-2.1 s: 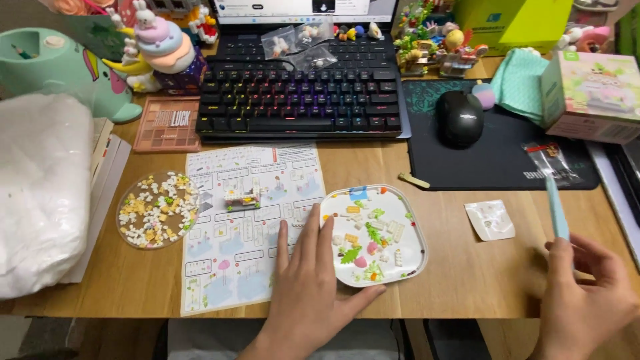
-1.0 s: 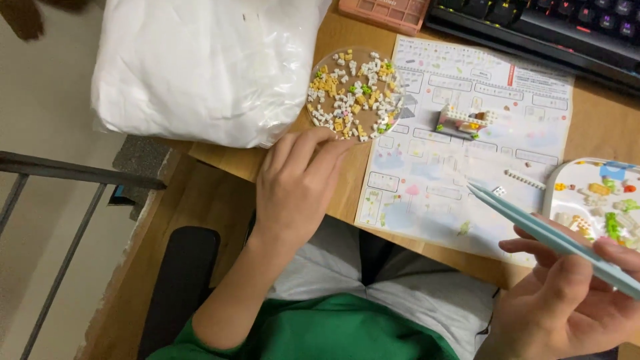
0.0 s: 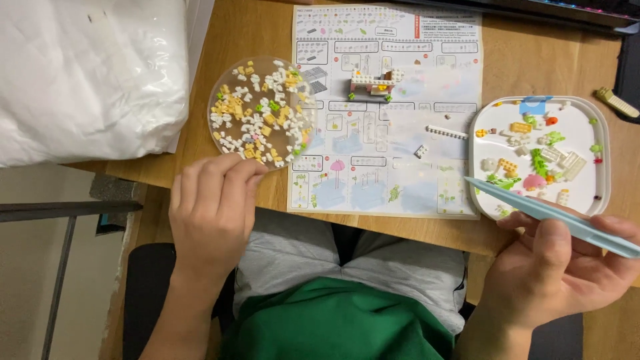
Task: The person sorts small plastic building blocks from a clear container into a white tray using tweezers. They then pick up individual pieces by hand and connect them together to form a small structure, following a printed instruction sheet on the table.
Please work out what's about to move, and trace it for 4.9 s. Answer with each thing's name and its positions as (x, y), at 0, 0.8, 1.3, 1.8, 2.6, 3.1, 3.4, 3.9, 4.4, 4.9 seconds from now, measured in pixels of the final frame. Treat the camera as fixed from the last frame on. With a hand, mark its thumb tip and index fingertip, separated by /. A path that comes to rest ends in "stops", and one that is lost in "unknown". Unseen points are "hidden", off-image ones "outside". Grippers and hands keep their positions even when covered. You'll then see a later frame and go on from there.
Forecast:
light blue tweezers: (555, 217) (465, 233) (420, 223) (543, 187) (519, 148) (520, 149) (521, 148) (516, 163) (382, 185) (377, 165)
round clear dish of small blocks: (262, 113) (327, 173) (322, 168) (327, 168) (333, 164) (333, 166) (334, 166) (328, 170) (326, 171) (323, 172)
tiny white block: hidden hidden hidden (461, 140) (443, 121) stops
left hand: (261, 167)/(259, 166) (312, 230)/(308, 226) (312, 226)/(286, 122) (317, 222)/(289, 123) (337, 209)/(305, 120) (336, 212)/(305, 121) (338, 228)/(310, 125) (335, 236)/(309, 129) (335, 232)/(304, 128) (334, 234)/(303, 129)
right hand: (556, 227)/(597, 222) (449, 232)/(497, 235) (420, 211)/(427, 225) (527, 181)/(570, 192) (505, 143)/(551, 145) (505, 144)/(547, 145) (505, 143)/(549, 146) (500, 158)/(538, 165) (372, 186)/(393, 182) (369, 167)/(390, 162)

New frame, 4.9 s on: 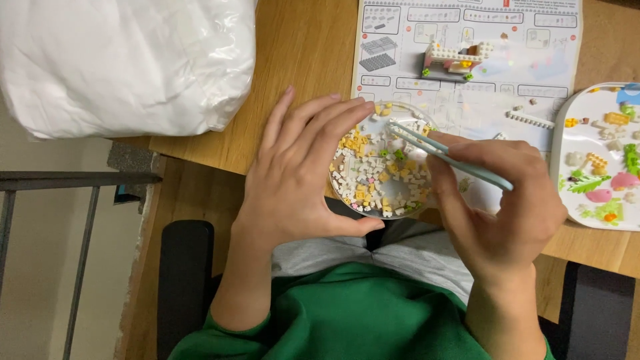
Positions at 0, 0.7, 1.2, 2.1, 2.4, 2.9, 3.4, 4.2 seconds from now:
light blue tweezers: (450, 155) (431, 162) (436, 162) (594, 160) (610, 154) (602, 164) (485, 184) (465, 189)
right hand: (437, 157)/(469, 153) (418, 163)/(450, 158) (424, 160)/(455, 159) (579, 150)/(629, 165) (593, 145)/outside (584, 155)/(636, 166) (473, 184)/(504, 185) (443, 188)/(481, 185)

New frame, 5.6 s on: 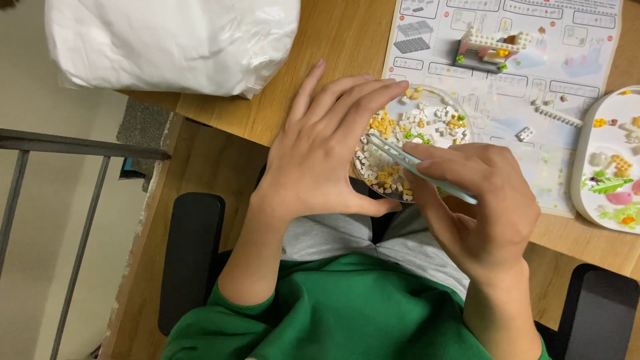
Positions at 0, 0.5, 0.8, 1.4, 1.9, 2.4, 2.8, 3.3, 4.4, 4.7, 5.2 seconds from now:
light blue tweezers: (422, 168) (418, 166) (422, 157) (418, 150) (430, 155) (430, 152) (603, 145) outside (542, 189) (500, 185) (486, 174)
tiny white block: hidden hidden hidden hidden hidden (369, 151) (481, 124) (536, 117) (530, 118) stops
right hand: (415, 168)/(434, 169) (410, 166)/(425, 163) (409, 157)/(426, 147) (410, 157)/(421, 139) (416, 162)/(434, 144) (418, 160)/(437, 141) (580, 148)/(630, 134) (638, 136)/outside (522, 190)/(581, 184) (482, 187)/(523, 180) (475, 173)/(513, 177)

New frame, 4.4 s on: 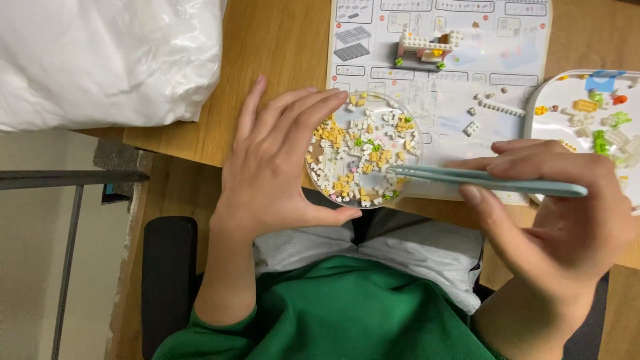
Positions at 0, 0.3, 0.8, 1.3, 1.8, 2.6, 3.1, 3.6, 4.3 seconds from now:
light blue tweezers: (488, 180) (448, 181) (434, 171) (457, 178) (414, 221) (465, 169) (470, 166) (455, 154) (425, 158)
left hand: (369, 216)/(342, 100) (368, 214)/(342, 101) (367, 214)/(342, 99) (369, 216)/(343, 99) (368, 213)/(342, 99) (371, 214)/(345, 100) (370, 214)/(353, 108) (368, 213)/(357, 132) (368, 212)/(354, 133)
right hand: (471, 183)/(521, 172) (433, 184)/(468, 174) (425, 171)/(457, 172) (442, 178)/(485, 178) (398, 218)/(426, 215) (454, 167)/(494, 169) (454, 166)/(495, 166) (446, 153)/(481, 149) (419, 155)/(441, 154)

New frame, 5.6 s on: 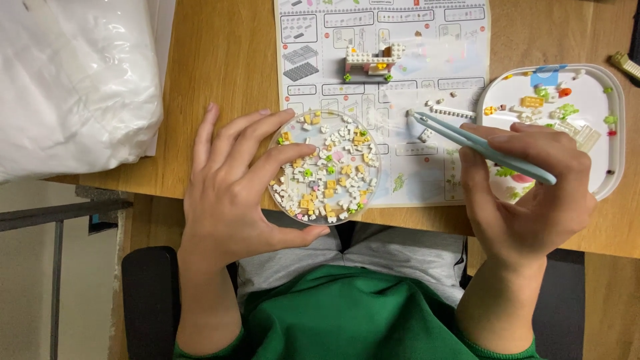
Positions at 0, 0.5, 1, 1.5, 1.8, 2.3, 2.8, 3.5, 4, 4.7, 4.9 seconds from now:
light blue tweezers: (482, 147) (485, 158) (408, 184) (389, 182) (388, 182) (374, 162) (365, 161) (488, 148) (497, 148) (503, 148) (392, 183)
tiny white block: hidden hidden hidden hidden hidden hidden (310, 134) (416, 116) stops
left hand: (334, 227)/(311, 150) (329, 228)/(310, 149) (332, 232)/(304, 144) (333, 233)/(301, 137) (332, 232)/(305, 145) stops
right hand: (472, 142)/(506, 148) (472, 154)/(509, 160) (400, 178)/(421, 182) (380, 177)/(403, 179) (377, 179)/(400, 181) (367, 161)/(384, 154) (363, 162)/(378, 155) (482, 145)/(518, 144) (486, 149)/(529, 143) (483, 145)/(529, 144) (384, 184)/(416, 179)

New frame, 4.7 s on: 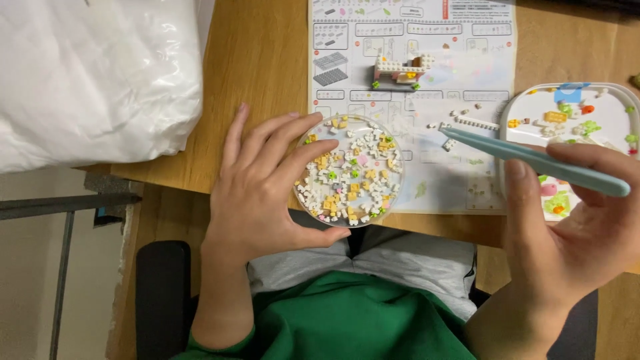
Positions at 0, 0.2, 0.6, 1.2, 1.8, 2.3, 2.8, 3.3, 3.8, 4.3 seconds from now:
light blue tweezers: (532, 159) (421, 187) (401, 182) (399, 177) (392, 183) (395, 180) (398, 182) (532, 163) (533, 165) (442, 191)
tiny white block: hidden hidden hidden hidden hidden (334, 155) (339, 154) (454, 125) (442, 139) (442, 139)
right hand: (511, 155)/(559, 156) (412, 188)/(447, 184) (388, 183)/(417, 173) (390, 179)/(418, 167) (382, 184)/(407, 173) (386, 183)/(409, 173) (389, 183)/(413, 175) (521, 160)/(568, 161) (522, 158)/(566, 164) (427, 187)/(459, 186)

